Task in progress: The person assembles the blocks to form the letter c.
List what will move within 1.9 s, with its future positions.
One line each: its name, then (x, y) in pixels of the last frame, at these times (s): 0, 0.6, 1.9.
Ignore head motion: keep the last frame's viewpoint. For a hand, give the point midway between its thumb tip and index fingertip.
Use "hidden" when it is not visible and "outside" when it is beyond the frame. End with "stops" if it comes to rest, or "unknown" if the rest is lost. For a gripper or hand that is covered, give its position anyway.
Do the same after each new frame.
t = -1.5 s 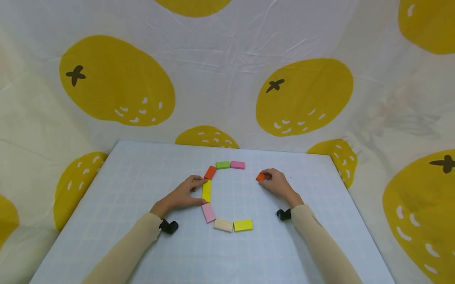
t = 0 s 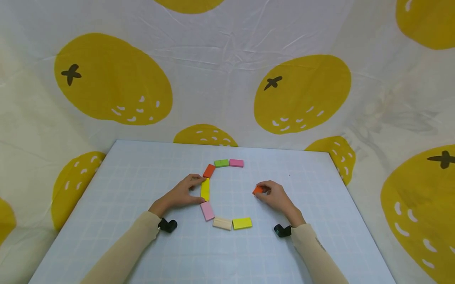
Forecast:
orange block: (258, 190) (258, 201) (256, 215)
right hand: (256, 192) (256, 203) (254, 217)

